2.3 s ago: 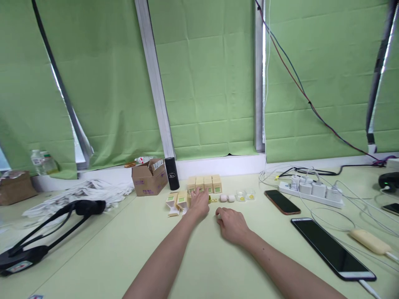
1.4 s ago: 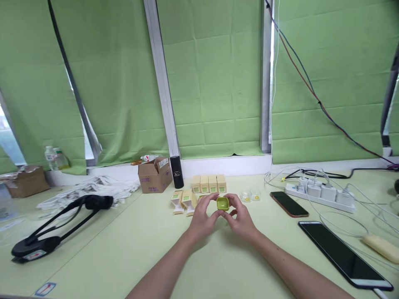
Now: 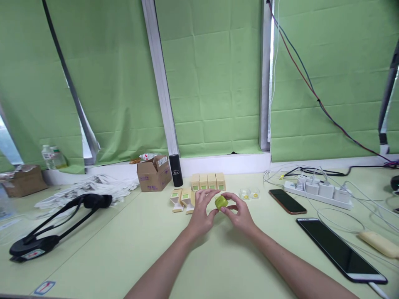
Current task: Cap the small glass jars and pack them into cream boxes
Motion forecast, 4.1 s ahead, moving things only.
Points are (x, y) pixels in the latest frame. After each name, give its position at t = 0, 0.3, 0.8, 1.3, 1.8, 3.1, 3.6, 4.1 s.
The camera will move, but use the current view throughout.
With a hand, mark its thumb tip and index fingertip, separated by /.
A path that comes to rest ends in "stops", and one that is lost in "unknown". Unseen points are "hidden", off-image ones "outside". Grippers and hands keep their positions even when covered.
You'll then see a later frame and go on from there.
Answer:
green square cap: (221, 202) (218, 204) (208, 193) (208, 193) (211, 194) (218, 201) (219, 203) (220, 204)
small yellow ring piece: hidden hidden (221, 197) (222, 205) (223, 215) (222, 200) (221, 202) hidden
left hand: (216, 209)/(221, 193) (219, 211)/(223, 197) (211, 198)/(207, 187) (209, 197)/(205, 187) (213, 200)/(208, 189) (222, 209)/(217, 196) (223, 211)/(218, 198) (223, 213)/(219, 198)
right hand: (222, 207)/(222, 197) (225, 203)/(222, 197) (225, 200)/(221, 199) (225, 198)/(221, 199) (226, 211)/(222, 209) (223, 201)/(223, 200) (227, 202)/(222, 203) (227, 202)/(223, 205)

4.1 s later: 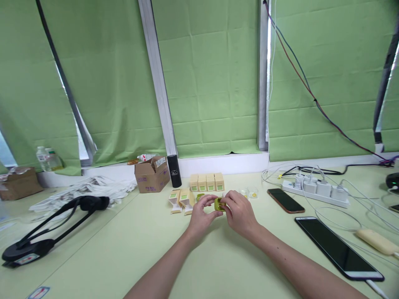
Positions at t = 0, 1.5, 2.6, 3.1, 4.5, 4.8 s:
left hand: (222, 213)/(218, 198) (213, 202)/(215, 202) (214, 202)/(214, 206) (214, 202)/(213, 207) (216, 209)/(218, 196) (216, 209)/(218, 197)
right hand: (226, 202)/(222, 205) (226, 207)/(221, 195) (225, 209)/(220, 198) (225, 209)/(220, 198) (225, 209)/(218, 204) (226, 208)/(217, 204)

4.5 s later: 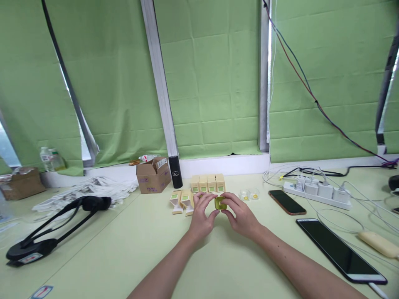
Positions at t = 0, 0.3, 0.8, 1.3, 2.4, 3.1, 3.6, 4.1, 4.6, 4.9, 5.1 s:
green square cap: (220, 203) (220, 203) (220, 202) (219, 202) (217, 202) (221, 202) (222, 206) (222, 209) (217, 200) (214, 199) (212, 198)
left hand: (217, 210)/(219, 197) (217, 210)/(219, 198) (216, 208)/(218, 197) (216, 208)/(218, 197) (213, 200)/(212, 207) (215, 209)/(215, 195) (215, 213)/(222, 199) (218, 214)/(227, 205) (220, 206)/(216, 193) (215, 203)/(212, 192) (211, 201)/(211, 192)
right hand: (227, 210)/(219, 205) (227, 209)/(218, 205) (227, 208)/(218, 205) (227, 208)/(219, 206) (227, 211)/(220, 197) (226, 206)/(223, 196) (225, 209)/(224, 194) (225, 210)/(224, 193) (240, 197)/(235, 192) (242, 200)/(235, 193) (239, 198)/(235, 197)

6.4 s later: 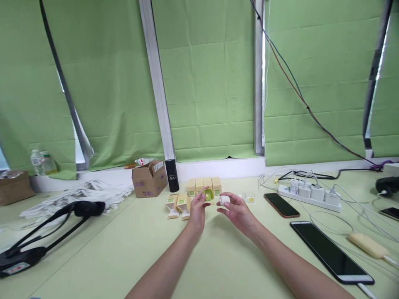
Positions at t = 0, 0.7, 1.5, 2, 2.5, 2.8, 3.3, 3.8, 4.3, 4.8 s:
green square cap: (209, 195) (212, 199) (214, 201) (216, 202) (215, 201) (212, 200) stops
small white insert: (224, 199) (220, 199) (221, 201) (222, 201) (221, 201) (217, 200) (217, 205) stops
left hand: (206, 193)/(208, 188) (211, 199)/(211, 193) (219, 203)/(216, 195) (222, 207)/(217, 196) (221, 207)/(217, 194) (219, 204)/(214, 191) (221, 207)/(222, 200) (220, 205)/(219, 195) (220, 203)/(217, 196) (219, 203)/(215, 196)
right hand: (225, 204)/(224, 196) (220, 201)/(221, 197) (220, 202)/(220, 200) (220, 201)/(219, 196) (218, 201)/(219, 201) (219, 204)/(219, 197) (223, 209)/(215, 202) (223, 208)/(216, 201) (224, 209)/(213, 198) (223, 208)/(214, 198)

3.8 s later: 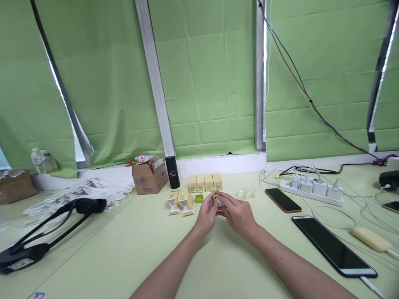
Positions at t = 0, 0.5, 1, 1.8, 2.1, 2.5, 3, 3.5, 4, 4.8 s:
left hand: (221, 201)/(219, 191) (220, 199)/(218, 193) (220, 199)/(216, 192) (221, 200)/(221, 193) (221, 200)/(220, 193) (215, 196)/(218, 194) (211, 194)/(217, 194) (214, 204)/(221, 195) (218, 202)/(215, 192) (212, 193)/(210, 194)
right hand: (224, 204)/(217, 197) (224, 205)/(214, 194) (224, 204)/(214, 194) (223, 205)/(214, 197) (223, 205)/(214, 196) (222, 206)/(217, 192) (221, 202)/(220, 192) (222, 195)/(220, 198) (231, 193)/(224, 200) (256, 198)/(252, 186)

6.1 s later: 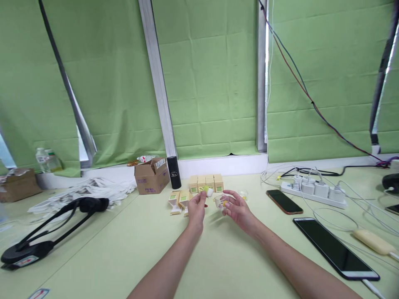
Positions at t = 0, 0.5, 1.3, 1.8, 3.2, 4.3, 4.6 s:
green square cap: (204, 190) (205, 191) (213, 195) (216, 197) (220, 197) (230, 191) (220, 196)
small white insert: (209, 192) (210, 193) (216, 200) (219, 201) hidden (227, 194) (223, 198)
small clear jar: (221, 203) (219, 212) (218, 204) (220, 203) (220, 201) (226, 196) (225, 200)
left hand: (206, 191)/(208, 194) (206, 192)/(208, 195) (214, 196)/(214, 195) (216, 198)/(214, 195) (220, 200)/(216, 194) (212, 195)/(213, 197) (219, 198)/(218, 198)
right hand: (226, 203)/(225, 193) (224, 216)/(218, 198) (219, 206)/(223, 194) (220, 205)/(224, 194) (222, 203)/(221, 192) (234, 192)/(232, 194) (222, 205)/(223, 194)

